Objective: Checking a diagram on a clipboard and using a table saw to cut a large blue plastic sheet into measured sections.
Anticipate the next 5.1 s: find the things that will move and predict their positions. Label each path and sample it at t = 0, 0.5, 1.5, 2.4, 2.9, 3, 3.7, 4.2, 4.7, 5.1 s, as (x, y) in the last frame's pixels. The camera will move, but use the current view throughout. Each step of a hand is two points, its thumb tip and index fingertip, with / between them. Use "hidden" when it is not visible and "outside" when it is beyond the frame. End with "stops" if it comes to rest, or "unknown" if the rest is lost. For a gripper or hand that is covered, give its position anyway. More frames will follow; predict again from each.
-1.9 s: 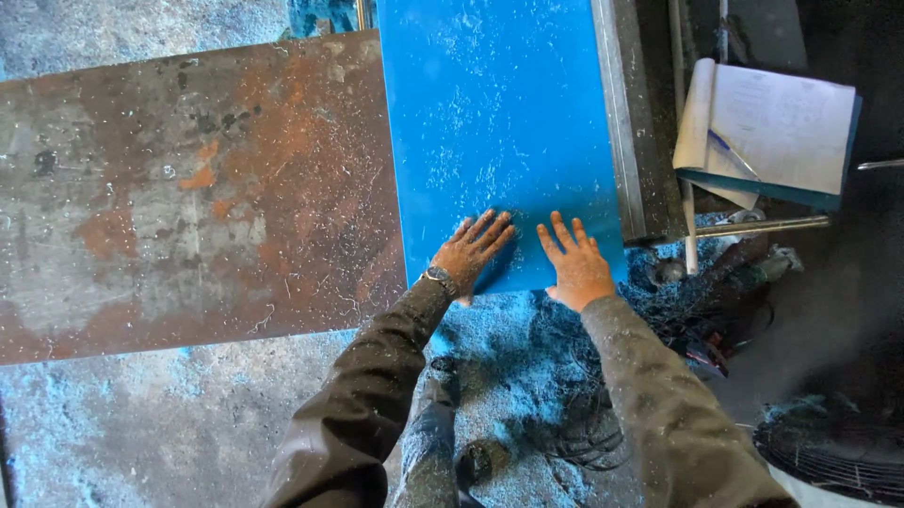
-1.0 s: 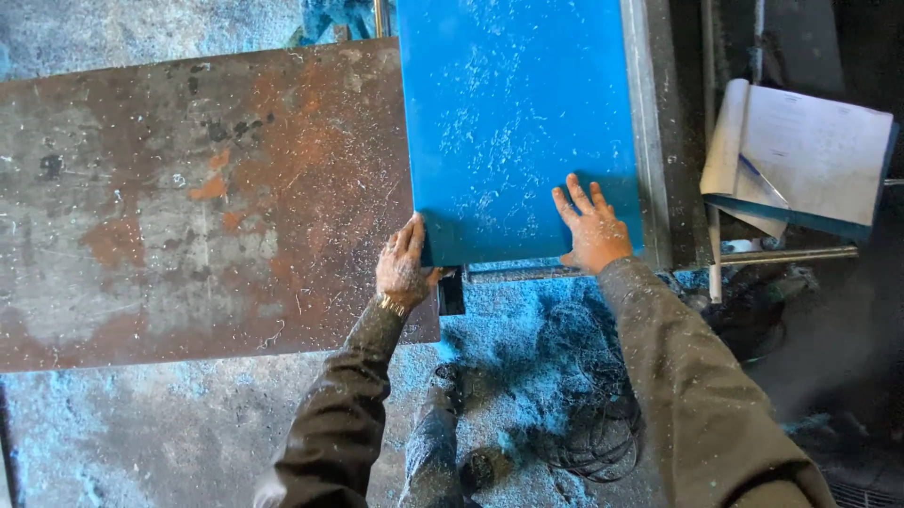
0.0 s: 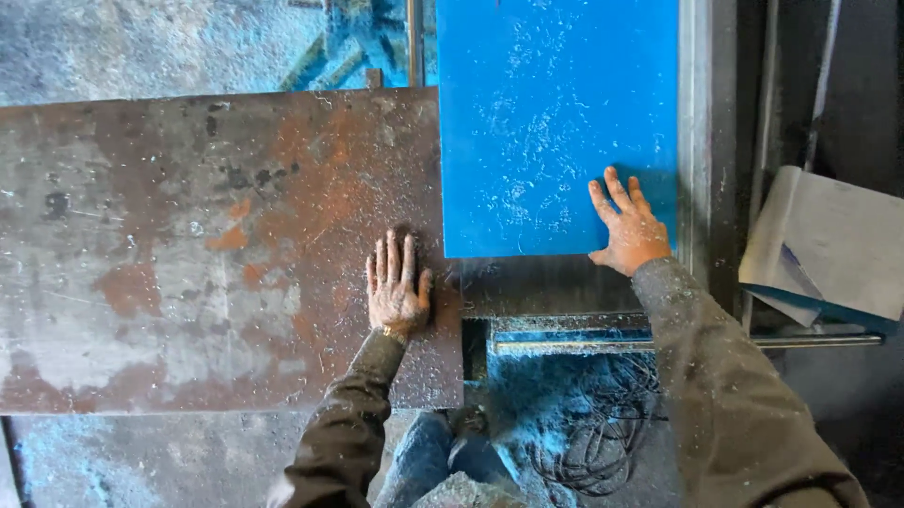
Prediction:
large blue plastic sheet: (558, 127) (556, 120) (544, 120) (550, 128) (552, 137) (552, 137) (592, 108) (572, 43) hidden hidden
narrow blue plastic strip: hidden hidden hidden hidden hidden hidden (438, 114) (389, 86) (376, 85) (333, 234)
rusty metal sliding saw table: (226, 251) (236, 181) (249, 137) (234, 131) (238, 150) (238, 152) (253, 159) (215, 173) stops
left hand: (429, 272)/(407, 237) (424, 200)/(405, 162) (406, 98)/(389, 64) (454, 230)/(446, 171) (452, 221)/(450, 161) (452, 220)/(450, 160) (426, 176)/(424, 114) (401, 155)/(379, 94) (425, 176)/(373, 137) (380, 329)/(331, 296)
right hand: (596, 261)/(590, 183) (597, 246)/(591, 168) (598, 237)/(585, 158) (597, 220)/(590, 141) (601, 209)/(593, 127) (601, 209)/(592, 126) (618, 158)/(609, 77) (678, 176)/(686, 155) outside/(624, 492) outside

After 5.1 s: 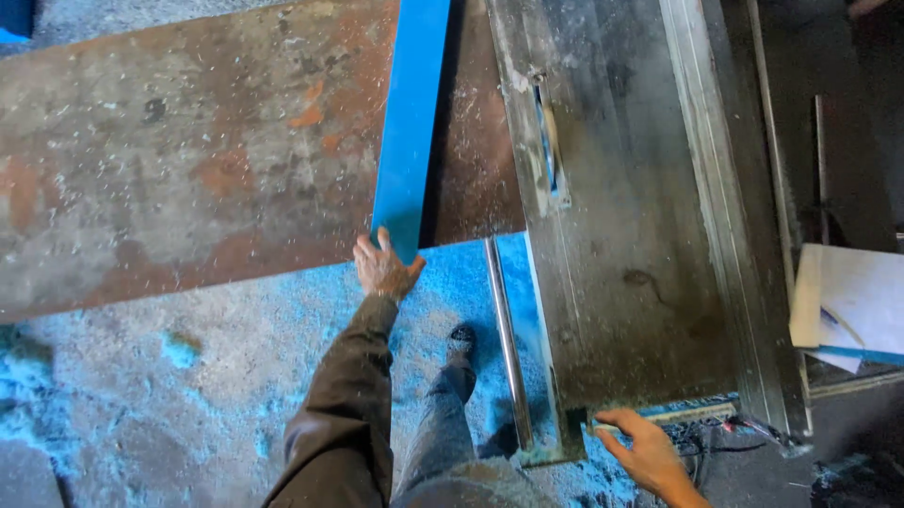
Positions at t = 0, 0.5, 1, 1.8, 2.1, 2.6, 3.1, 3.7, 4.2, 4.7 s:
narrow blue plastic strip: (411, 124) (426, 231) (531, 173) (531, 173) (531, 173) (531, 173) (465, 338) (474, 327) stops
thin metal ruler: (821, 167) (821, 167) (821, 167) (844, 94) (834, 79) (501, 371) (468, 360) (447, 349) stops
left hand: (422, 262)/(380, 228) (419, 371)/(375, 348) (435, 387)/(420, 381) (500, 484)/(489, 490) (493, 454)/(480, 454) (417, 374)/(401, 368) (431, 359)/(418, 340) (463, 351)/(444, 334) stops
right hand: (602, 435)/(601, 419) (589, 478)/(589, 463) (780, 321)/(786, 328) (826, 123)/(838, 122) (824, 109)/(836, 109) (545, 357)/(545, 348) (518, 356)/(519, 348) (498, 347)/(508, 335) stops

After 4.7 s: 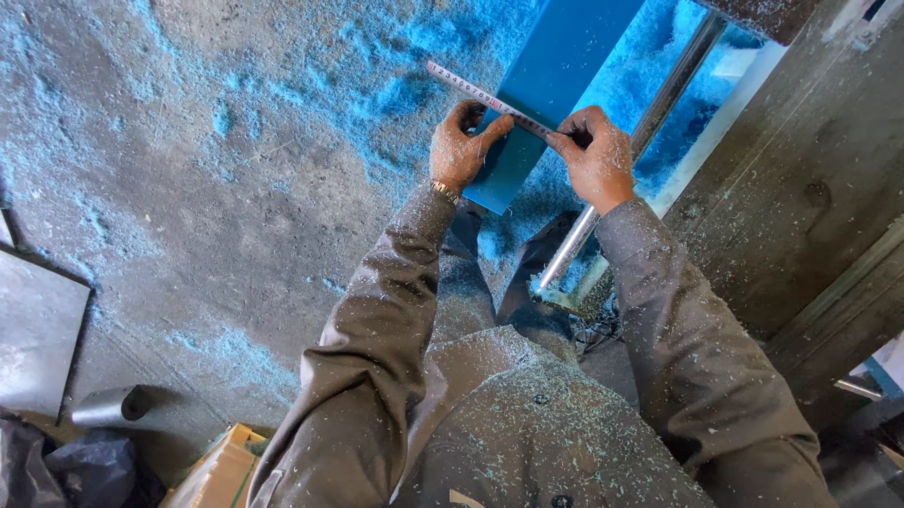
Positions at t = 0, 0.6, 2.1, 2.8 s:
narrow blue plastic strip: (551, 85) (547, 92) (566, 60) (566, 60)
thin metal ruler: (501, 106) (518, 119) (533, 104) (859, 298)
left hand: (509, 123)/(485, 108) (506, 121)/(484, 110) (500, 121)/(468, 100) (744, 282)/(727, 284)
right hand: (551, 138)/(567, 131) (595, 135)/(615, 128) (585, 165)/(592, 162) (768, 371)/(755, 375)

